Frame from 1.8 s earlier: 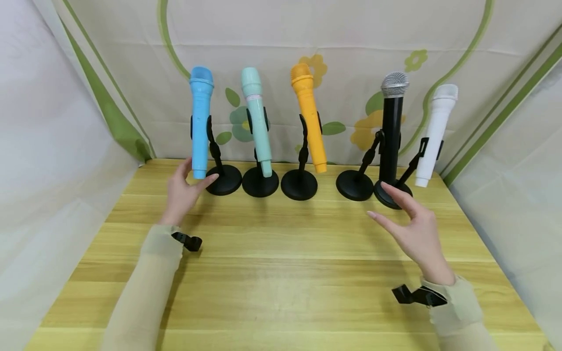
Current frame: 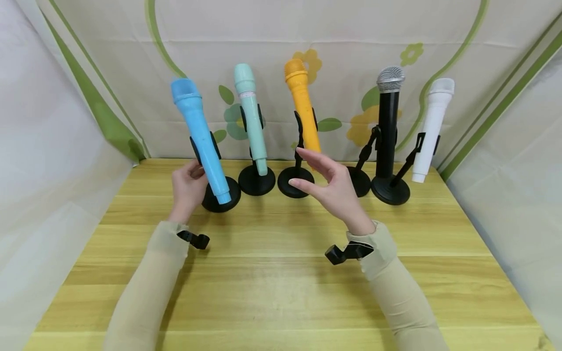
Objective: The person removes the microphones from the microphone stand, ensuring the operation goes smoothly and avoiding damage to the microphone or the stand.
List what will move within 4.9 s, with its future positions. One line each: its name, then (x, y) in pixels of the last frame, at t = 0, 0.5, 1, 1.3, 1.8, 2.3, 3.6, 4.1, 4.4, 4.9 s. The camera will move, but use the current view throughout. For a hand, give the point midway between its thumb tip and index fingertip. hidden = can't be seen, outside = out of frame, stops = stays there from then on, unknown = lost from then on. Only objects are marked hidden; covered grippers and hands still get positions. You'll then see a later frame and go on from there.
blue microphone: (201, 139) (218, 160) (260, 179) (282, 185) (300, 178) (304, 174) (301, 149) stops
black microphone stand: (216, 183) (235, 199) (262, 212) (277, 217) (289, 216) stops
left hand: (208, 165) (226, 185) (258, 202) (278, 203) (296, 197) (300, 194) (296, 197) stops

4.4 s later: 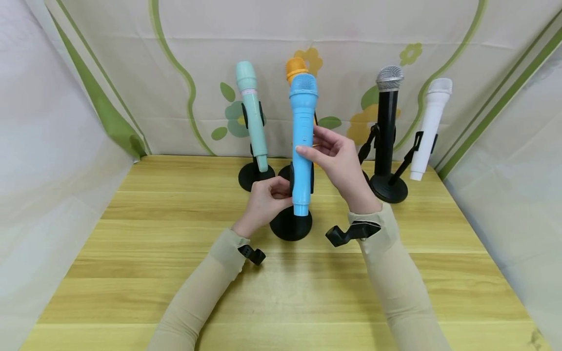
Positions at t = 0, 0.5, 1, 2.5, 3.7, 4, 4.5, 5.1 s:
blue microphone: (303, 144) (302, 145) (303, 144) (305, 116) (345, 116) (346, 128) (345, 151) (348, 178)
right hand: (304, 135) (305, 148) (306, 153) (309, 122) (347, 124) (348, 138) (349, 159) (354, 184)

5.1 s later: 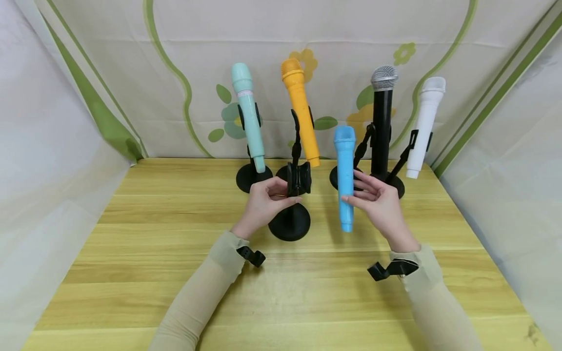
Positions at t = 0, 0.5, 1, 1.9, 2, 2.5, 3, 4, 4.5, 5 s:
blue microphone: (345, 177) (351, 193) (372, 209) (425, 226) (428, 229) (436, 231) stops
right hand: (350, 183) (355, 198) (377, 210) (433, 229) (435, 230) (444, 233) (440, 220) (433, 175) (384, 172) (331, 175)

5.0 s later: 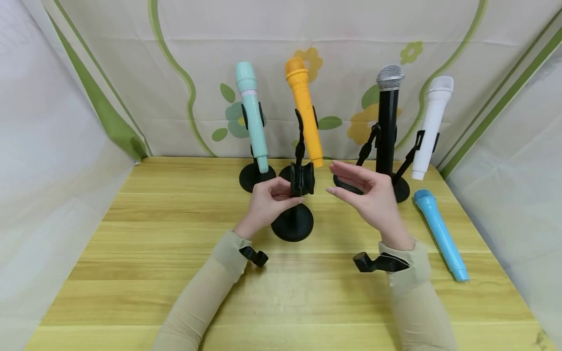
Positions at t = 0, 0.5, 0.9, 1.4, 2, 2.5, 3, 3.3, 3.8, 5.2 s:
right hand: (334, 176) (306, 172) (301, 172) (300, 171) (300, 171) (301, 173) (300, 174) (300, 174) (300, 175) (299, 182)

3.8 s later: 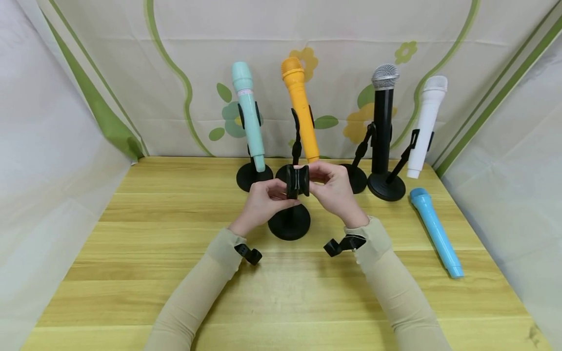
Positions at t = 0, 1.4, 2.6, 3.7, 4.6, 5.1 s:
black microphone stand: (292, 208) (292, 209) (291, 210) (256, 205) (198, 185) (175, 168)
left hand: (296, 197) (295, 198) (294, 206) (259, 204) (200, 182) (175, 164)
right hand: (296, 174) (295, 181) (296, 183) (292, 194) (288, 195) (269, 182)

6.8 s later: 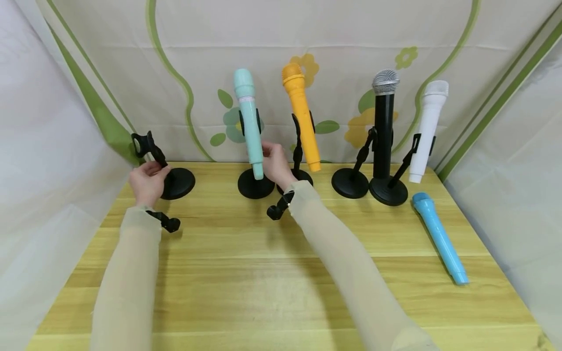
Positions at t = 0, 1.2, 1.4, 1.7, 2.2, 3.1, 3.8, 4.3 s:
mint green microphone: (249, 123) (262, 153) (268, 160) (281, 165) (297, 169) stops
black microphone stand: (255, 172) (262, 197) (267, 202) (277, 206) (290, 209) stops
left hand: (162, 163) (180, 174) (210, 185) (243, 197) (274, 205) (291, 200) (293, 194) (293, 196)
right hand: (250, 151) (257, 177) (261, 184) (273, 190) (286, 194) (312, 175) (322, 156) (309, 154)

